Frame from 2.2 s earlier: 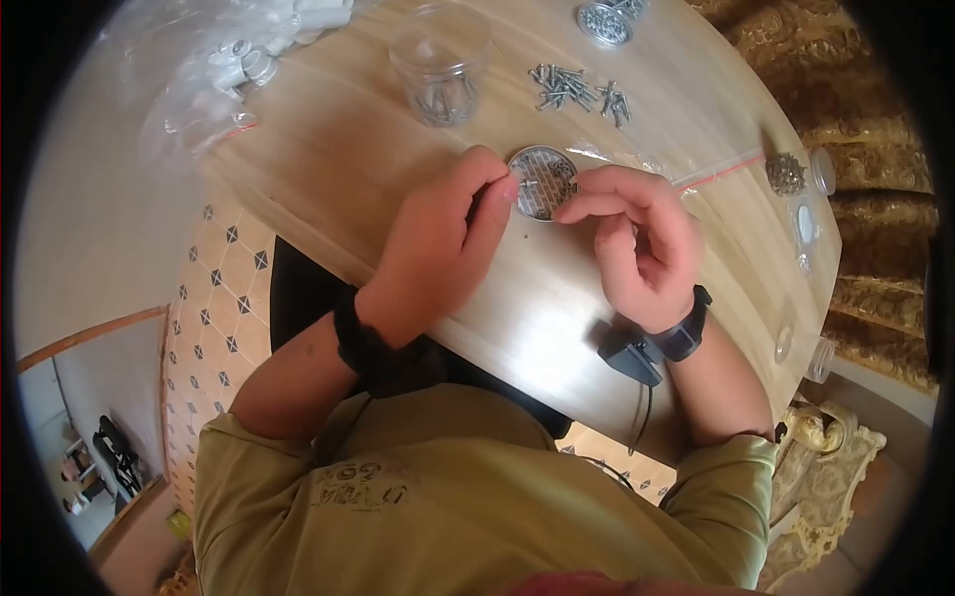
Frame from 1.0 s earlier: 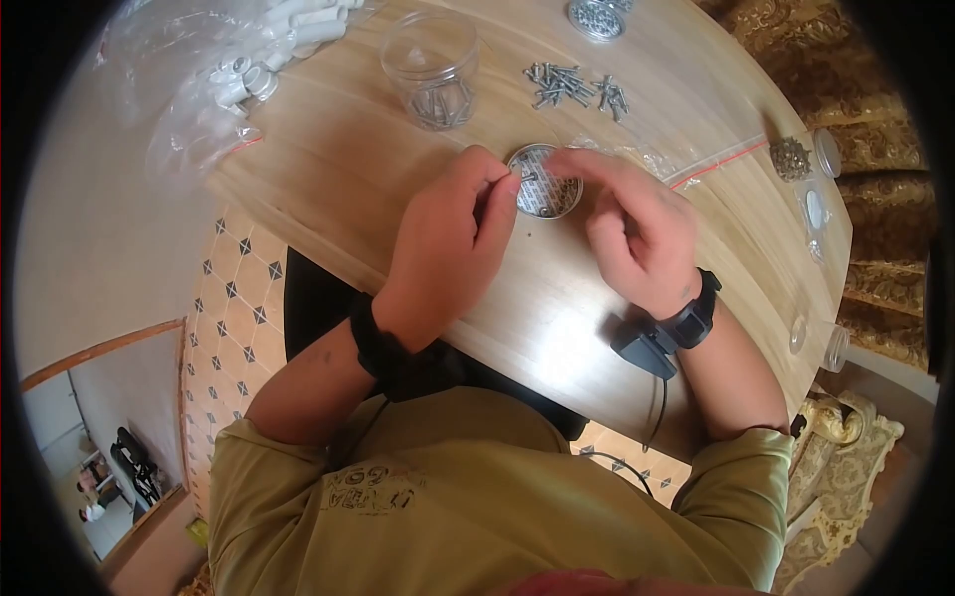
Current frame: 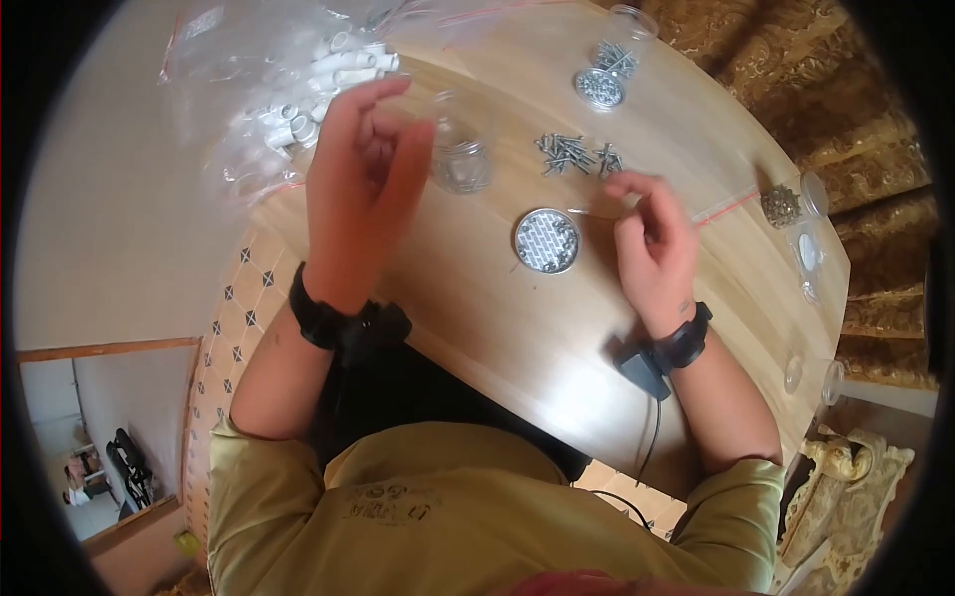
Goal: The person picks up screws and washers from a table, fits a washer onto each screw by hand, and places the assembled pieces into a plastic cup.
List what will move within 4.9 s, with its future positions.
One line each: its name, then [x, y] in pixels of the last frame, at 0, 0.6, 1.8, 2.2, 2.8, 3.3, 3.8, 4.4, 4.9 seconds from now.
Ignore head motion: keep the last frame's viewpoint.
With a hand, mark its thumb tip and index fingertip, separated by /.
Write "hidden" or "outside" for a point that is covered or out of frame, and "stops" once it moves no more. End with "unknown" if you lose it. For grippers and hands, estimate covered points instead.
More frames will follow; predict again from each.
silver screw: hidden [624, 162] [539, 215] [540, 213] hidden hidden hidden hidden hidden
silver screw: hidden hidden hidden hidden hidden [602, 173] [592, 188] [560, 223] [535, 214]
left hand: [427, 134]/[413, 93] [527, 243]/[543, 236] [527, 219]/[515, 225] [525, 219]/[514, 226] [429, 105]/[430, 98] [534, 260]/[534, 270] [538, 253]/[540, 250] [539, 233]/[543, 245] [522, 216]/[515, 220]
right hand: [629, 216]/[616, 183] [637, 172]/[637, 164] [607, 248]/[584, 224] [604, 252]/[570, 220] [610, 225]/[586, 204] [614, 187]/[618, 170] [602, 202]/[598, 189] [573, 236]/[571, 219] [593, 259]/[573, 205]

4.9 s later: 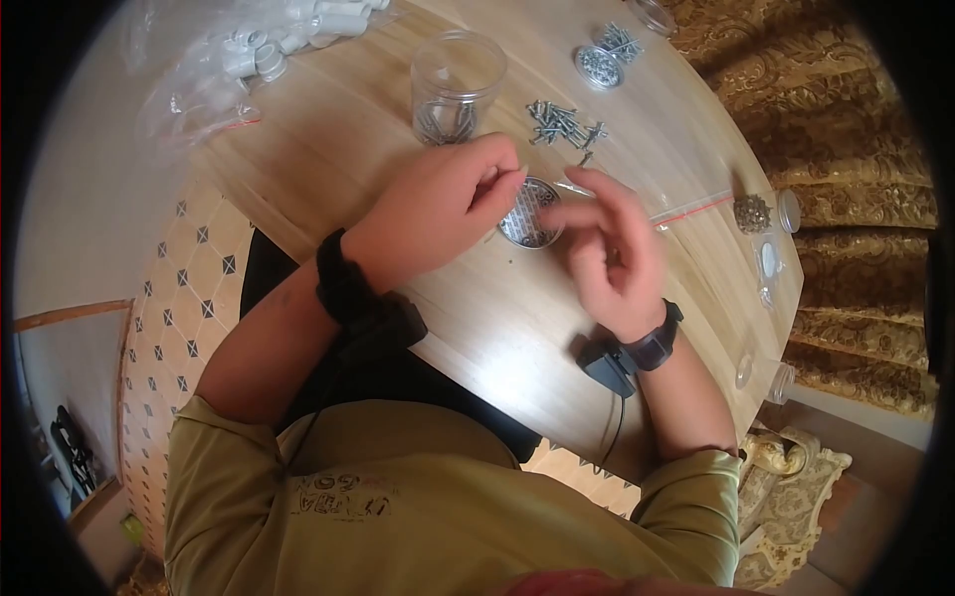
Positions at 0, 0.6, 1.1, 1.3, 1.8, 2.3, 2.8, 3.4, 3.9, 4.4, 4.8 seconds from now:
silver screw: hidden hidden hidden hidden [596, 148] [564, 183] [545, 194] [535, 189] stops
left hand: [513, 182]/[503, 185] [514, 185]/[500, 188] [505, 168]/[492, 169] [463, 56]/[460, 40] [525, 206]/[544, 196] [528, 191]/[535, 188] [532, 191]/[512, 199] [522, 185]/[502, 188] stops
right hand: [581, 238]/[572, 179] [586, 233]/[558, 186] [596, 209]/[589, 155] [603, 203]/[591, 150] [608, 166]/[605, 153] [583, 189]/[591, 167] [553, 213]/[573, 187] [600, 231]/[592, 213] [601, 237]/[608, 212] [604, 232]/[590, 209] [596, 220]/[578, 182]

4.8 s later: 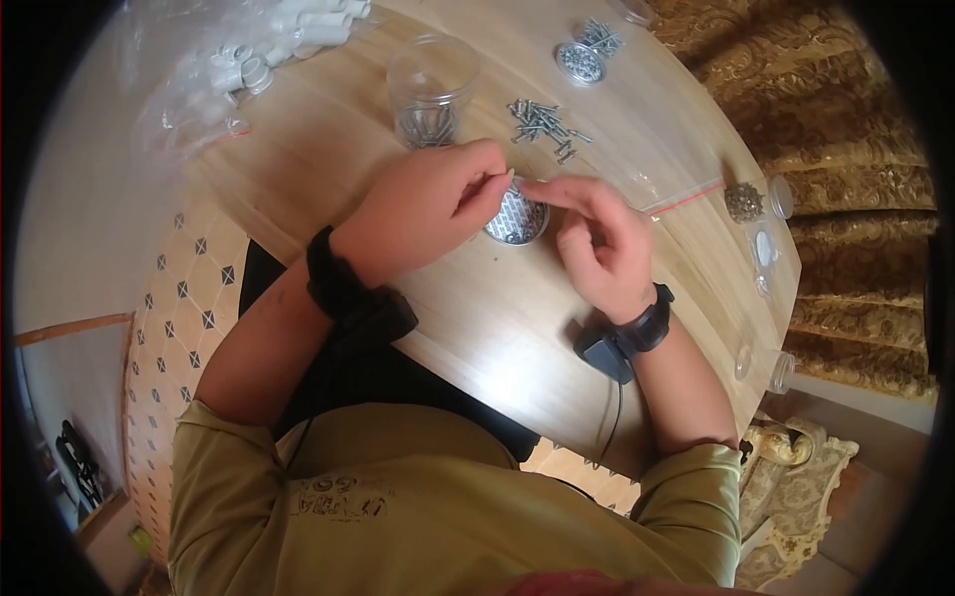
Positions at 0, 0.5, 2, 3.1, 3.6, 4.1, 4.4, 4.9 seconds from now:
silver screw: [566, 155] [566, 155] [520, 184] hidden hidden hidden hidden hidden
silver screw: hidden hidden hidden hidden [557, 156] [541, 188] [528, 174] [524, 181]
left hand: [498, 183]/[484, 188] [471, 126]/[468, 114] [500, 183]/[488, 187] [494, 181]/[490, 190] [403, 67]/[403, 31] [529, 187]/[516, 192] [513, 179]/[503, 186] [506, 182]/[492, 187]
right hand: [579, 213]/[559, 177] [602, 190]/[593, 154] [581, 229]/[565, 175] [576, 200]/[568, 141] [573, 167]/[568, 149] [547, 195]/[557, 171] [568, 207]/[557, 176] [585, 224]/[563, 174]

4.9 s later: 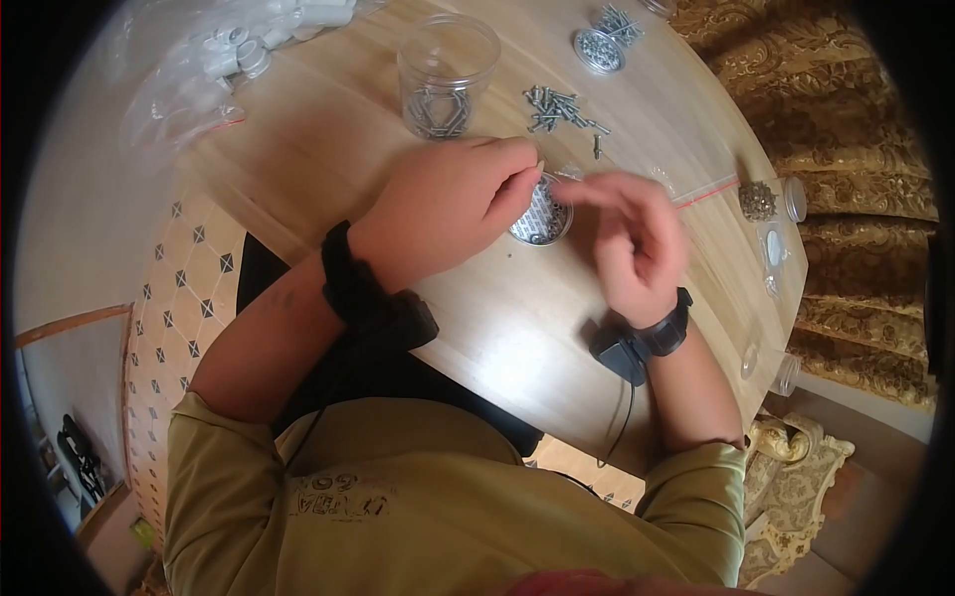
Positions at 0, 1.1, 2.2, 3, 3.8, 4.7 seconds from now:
silver screw: [597, 146] [597, 146] [599, 145] [557, 171] [544, 170] hidden
left hand: [524, 175]/[508, 180] [524, 175]/[508, 180] [437, 30]/[431, 2] [548, 164]/[524, 176] [531, 167]/[511, 173] [438, 22]/outside
right hand: [605, 222]/[586, 169] [620, 209]/[602, 152] [598, 158]/[604, 139] [570, 190]/[577, 167] [607, 222]/[584, 177] [626, 168]/[629, 134]

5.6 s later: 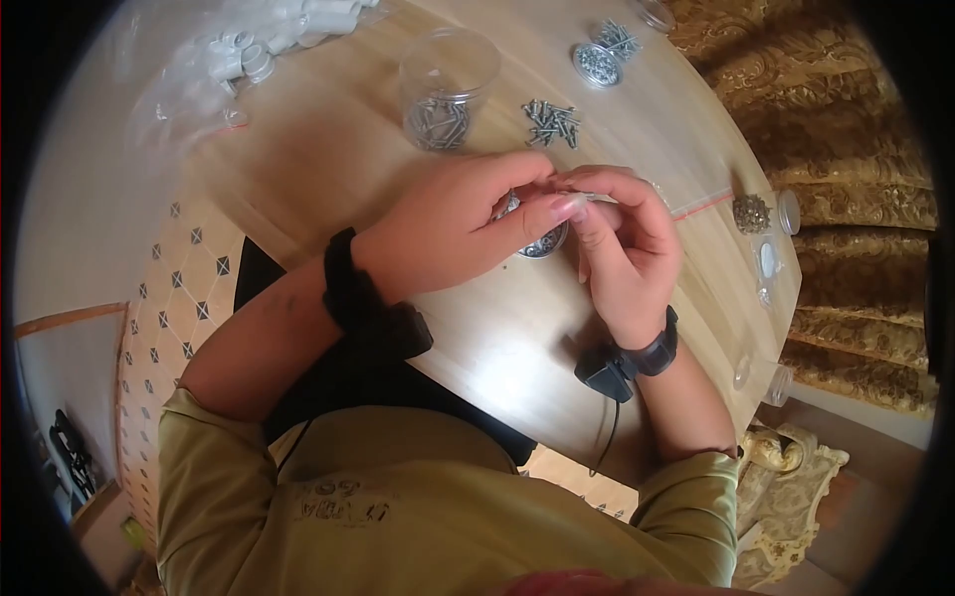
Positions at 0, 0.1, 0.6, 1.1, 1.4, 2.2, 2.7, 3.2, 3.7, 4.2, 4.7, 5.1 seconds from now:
silver screw: [576, 198] [579, 194] [540, 171] [546, 182] [541, 176] hidden hidden hidden hidden hidden hidden hidden
silver screw: hidden hidden hidden hidden hidden hidden [571, 148] [580, 166] [593, 172] [549, 174] [546, 182] [544, 180]
left hand: [551, 207]/[545, 199] [552, 211]/[544, 208] [528, 168]/[517, 171] [533, 183]/[512, 188] [530, 180]/[509, 185] [519, 180]/[511, 189] [399, 28]/outside [540, 183]/[552, 172] [558, 180]/[553, 181] [540, 182]/[518, 190] [537, 181]/[512, 188] [536, 184]/[510, 188]
right hand: [570, 213]/[573, 182] [571, 208]/[575, 180] [602, 226]/[596, 152] [603, 225]/[586, 158] [597, 221]/[586, 157] [606, 214]/[602, 156] [586, 166]/[580, 146] [594, 178]/[599, 159] [591, 185]/[601, 159] [622, 230]/[611, 213] [599, 224]/[587, 189] [612, 241]/[607, 200]

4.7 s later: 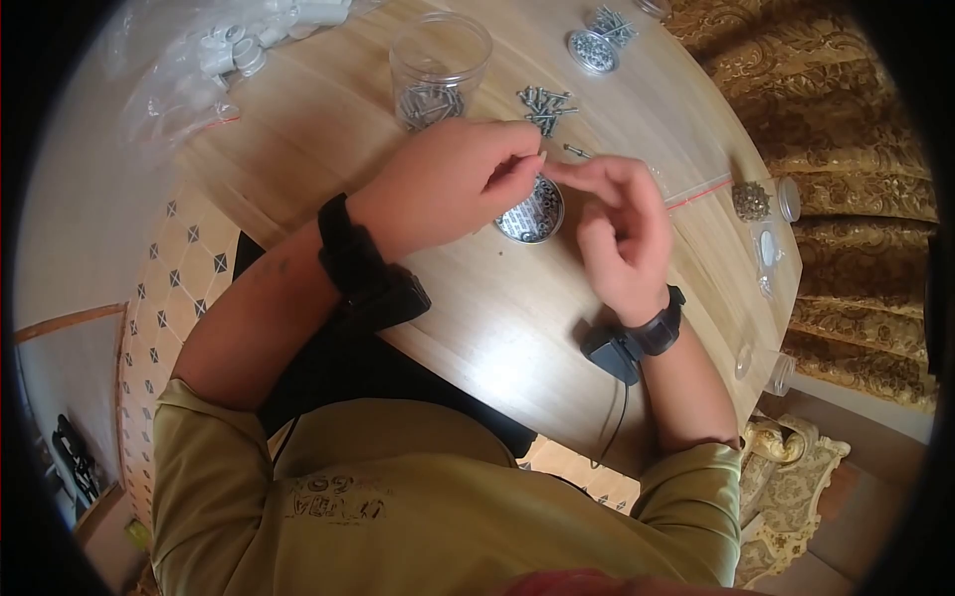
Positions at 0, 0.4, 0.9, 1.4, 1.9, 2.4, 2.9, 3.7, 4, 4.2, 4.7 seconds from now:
silver screw: [575, 150] [575, 150] [575, 150] [575, 150] [573, 149] [572, 148] [572, 159] [542, 169] [540, 170] [541, 170] hidden
left hand: [532, 165]/[507, 172] [531, 168]/[505, 173] [530, 169]/[508, 173] [530, 169]/[505, 176] [526, 166]/[505, 174] outside [545, 167]/[520, 176] [527, 171]/[510, 178] [528, 169]/[509, 178] [527, 174]/[508, 183] outside
right hand: [597, 209]/[584, 172] [610, 225]/[604, 183] [619, 219]/[609, 177] [613, 216]/[597, 169] [599, 198]/[582, 152] [589, 157]/[593, 132] [575, 165]/[581, 152] [607, 227]/[591, 184] [618, 226]/[600, 173] [592, 213]/[586, 147] [573, 154]/[565, 132]

